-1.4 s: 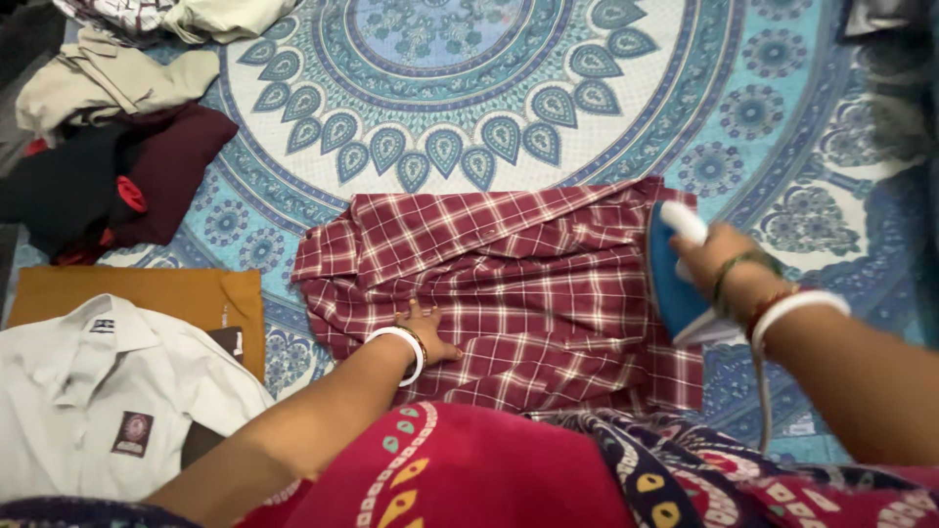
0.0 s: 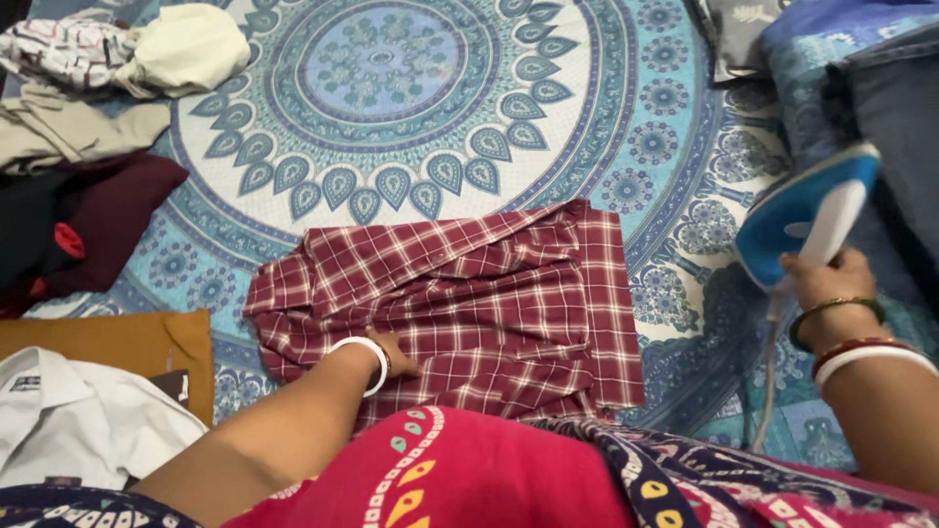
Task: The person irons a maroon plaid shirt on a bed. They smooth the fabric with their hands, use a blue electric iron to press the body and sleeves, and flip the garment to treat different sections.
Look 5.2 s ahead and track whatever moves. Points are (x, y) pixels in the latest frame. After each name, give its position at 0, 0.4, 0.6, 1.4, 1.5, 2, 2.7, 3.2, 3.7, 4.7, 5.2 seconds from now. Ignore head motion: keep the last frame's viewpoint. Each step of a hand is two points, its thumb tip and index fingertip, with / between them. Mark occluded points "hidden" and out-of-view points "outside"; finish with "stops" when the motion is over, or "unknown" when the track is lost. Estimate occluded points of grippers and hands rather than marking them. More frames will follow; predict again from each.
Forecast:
maroon plaid shirt: (452, 311) (451, 321) (453, 320) (446, 322) (444, 322) (444, 318) (426, 324) (440, 319) (415, 393) (264, 284) (374, 212)
blue and white electric iron: (807, 223) (777, 247) (808, 228) stops
left hand: (421, 372)/(393, 333) (419, 370)/(386, 335) (421, 369)/(388, 338) (421, 372)/(389, 338) (420, 373)/(388, 338) (416, 376)/(390, 335) (462, 258)/(466, 270) (446, 244)/(441, 227) (474, 363)/(472, 341) unknown
right hand: (778, 263)/(798, 258) (711, 302)/(731, 302) (652, 314)/(668, 319) (573, 317)/(588, 318) (571, 320)/(581, 324) (576, 305)/(593, 298) (526, 314)/(512, 260) (511, 344)/(487, 308) (542, 327)/(499, 301) (390, 140)/(414, 78) (590, 39)/(601, 12)

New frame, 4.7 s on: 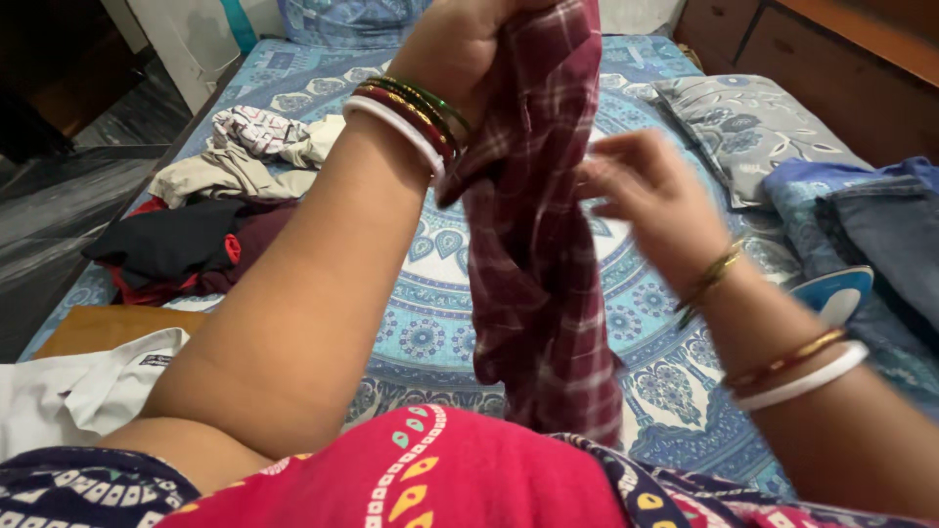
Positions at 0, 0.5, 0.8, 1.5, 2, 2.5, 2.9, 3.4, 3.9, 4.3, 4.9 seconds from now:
maroon plaid shirt: (540, 220) (587, 203) (553, 234) (294, 225) (370, 293) (460, 325) (483, 329) (441, 322) (430, 337) stops
left hand: outside/(551, 8) (511, 12)/(515, 23) (518, 70)/(511, 28) (137, 48)/(135, 38) (304, 197)/(286, 201) (445, 249)/(437, 252) (493, 284)/(451, 262) (466, 343)/(445, 336) (469, 363)/(456, 355) (463, 366)/(453, 351) (475, 370)/(454, 349)
right hand: (596, 177)/(601, 159) (684, 154)/(687, 147) (564, 264)/(559, 245) (564, 337)/(559, 329) (613, 441)/(625, 445) (692, 443)/(701, 448) (701, 423)/(714, 434) (713, 454)/(709, 457) (695, 456)/(702, 459) (702, 466)/(714, 468) (695, 458)/(691, 449)

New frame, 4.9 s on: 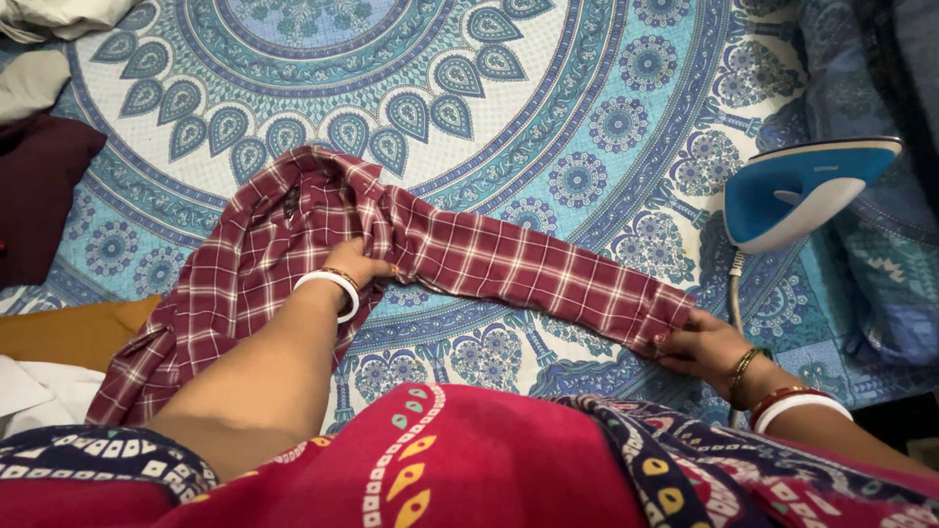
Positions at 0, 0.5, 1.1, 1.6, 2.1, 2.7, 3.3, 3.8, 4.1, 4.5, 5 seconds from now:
maroon plaid shirt: (301, 257) (299, 261) (302, 255) (290, 257) (313, 274) (310, 291) (310, 293) (322, 292) (322, 283) (323, 273) (318, 275)
blue and white electric iron: (801, 194) (801, 194) (801, 194) (801, 194) (801, 194) (801, 194) (801, 194) (801, 194) (811, 195) (771, 166) (633, 308)
left hand: (389, 269)/(361, 241) (386, 287)/(377, 266) (394, 197)/(377, 218) (359, 189)/(345, 194) (413, 270)/(416, 268) (388, 314)/(397, 305) (476, 319)/(463, 300) (468, 316)/(424, 268) (467, 299)/(449, 251) (455, 293)/(441, 223) (449, 297)/(438, 215)
right hand: (662, 337)/(659, 320) (669, 343)/(673, 357) (681, 340)/(678, 335) (692, 347)/(693, 322) (687, 354)/(680, 345) (671, 370)/(685, 377) (653, 359)/(661, 354) (705, 330)/(726, 325) (732, 249)/(759, 239) (715, 210)/(729, 194) (607, 325)/(623, 303)

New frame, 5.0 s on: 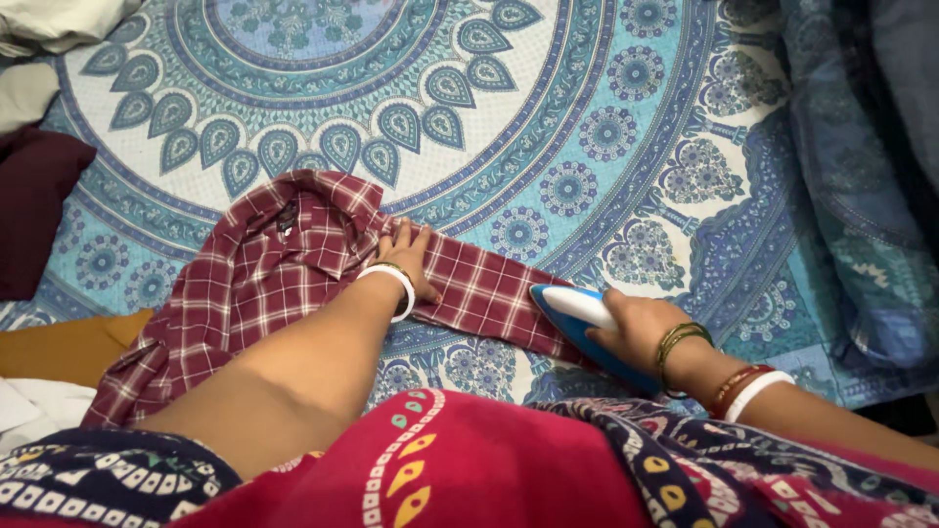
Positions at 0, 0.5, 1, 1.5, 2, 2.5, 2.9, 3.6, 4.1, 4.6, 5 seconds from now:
maroon plaid shirt: (308, 286) (302, 289) (299, 293) (297, 286) (309, 295) (296, 300) (291, 301) (269, 310) (256, 302) (256, 310) (263, 314)
blue and white electric iron: (599, 330) (562, 309) (524, 346) (582, 327) (589, 322) (559, 343) (476, 335) (422, 336) (504, 335) (393, 296) (392, 336)
left hand: (438, 305)/(427, 224) (429, 305)/(425, 235) (426, 299)/(423, 236) (427, 296)/(419, 231) (425, 322)/(410, 270) (355, 338)/(356, 304) (343, 359)/(351, 318) (340, 357)/(326, 306) (326, 345)/(314, 313) (329, 353)/(314, 320) (330, 354)/(318, 322)
right hand: (592, 334)/(609, 311) (556, 310)/(574, 287) (522, 372)/(541, 341) (579, 336)/(608, 320) (576, 317)/(603, 300) (545, 350)/(567, 323) (463, 337)/(488, 316) (416, 333)/(447, 312) (494, 321)/(520, 309) (381, 288)/(418, 277) (381, 326)/(413, 313)

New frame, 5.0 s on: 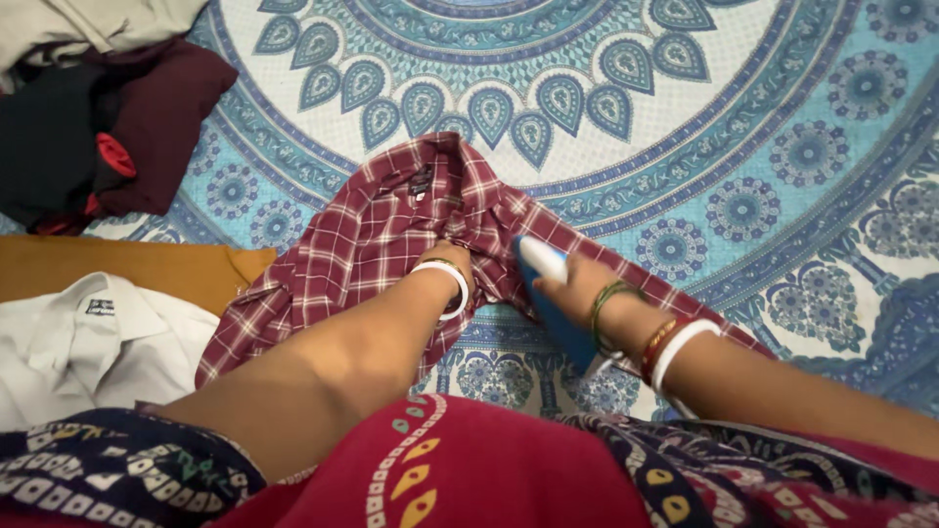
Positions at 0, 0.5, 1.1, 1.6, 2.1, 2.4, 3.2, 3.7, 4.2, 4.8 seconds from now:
maroon plaid shirt: (408, 249) (407, 243) (416, 238) (409, 234) (408, 247) (408, 247) (408, 250) (413, 247) (419, 242) (431, 240)
blue and white electric iron: (558, 296) (555, 318) (713, 337) (688, 322) (574, 253) (570, 252) (598, 359) (714, 336) (662, 368) (756, 351)
left hand: (466, 301)/(454, 267) (466, 296)/(452, 268) (466, 289)/(456, 267) (462, 283)/(451, 264) (462, 283)/(453, 264) (463, 279)/(455, 263) (468, 286)/(457, 267) (471, 281)/(460, 269) (479, 282)/(467, 254) (503, 305)/(482, 251)
right hand: (538, 283)/(564, 277) (545, 315)/(574, 307) (705, 322)/(740, 319) (681, 317)/(703, 303) (562, 244)/(589, 232) (558, 243)/(582, 230) (580, 378)/(597, 355) (700, 325)/(735, 322) (662, 389)/(678, 365) (744, 348)/(773, 335)

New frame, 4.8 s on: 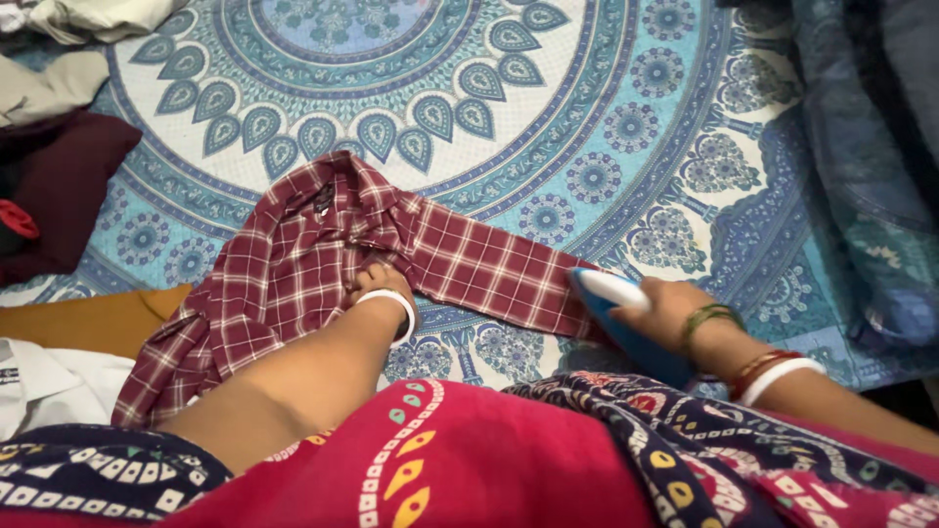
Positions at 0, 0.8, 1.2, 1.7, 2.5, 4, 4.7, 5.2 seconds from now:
maroon plaid shirt: (326, 267) (342, 267) (346, 268) (350, 267) (350, 271) (345, 261) stops
blue and white electric iron: (628, 318) (676, 324) (643, 337) (646, 344) (628, 341) (605, 286) (691, 280) (798, 173)
left hand: (409, 319)/(381, 271) (444, 347)/(389, 273) (447, 345)/(391, 272) (448, 343)/(394, 270) (446, 348)/(414, 320) (448, 350)/(386, 272) (434, 322)/(403, 290) (455, 229)/(444, 235)
right hand: (616, 317)/(640, 302) (668, 326)/(678, 308) (647, 354)/(650, 331) (652, 365)/(654, 338) (629, 356)/(635, 326) (592, 278)/(610, 264) (671, 257)/(699, 251) (764, 214)/(781, 190)

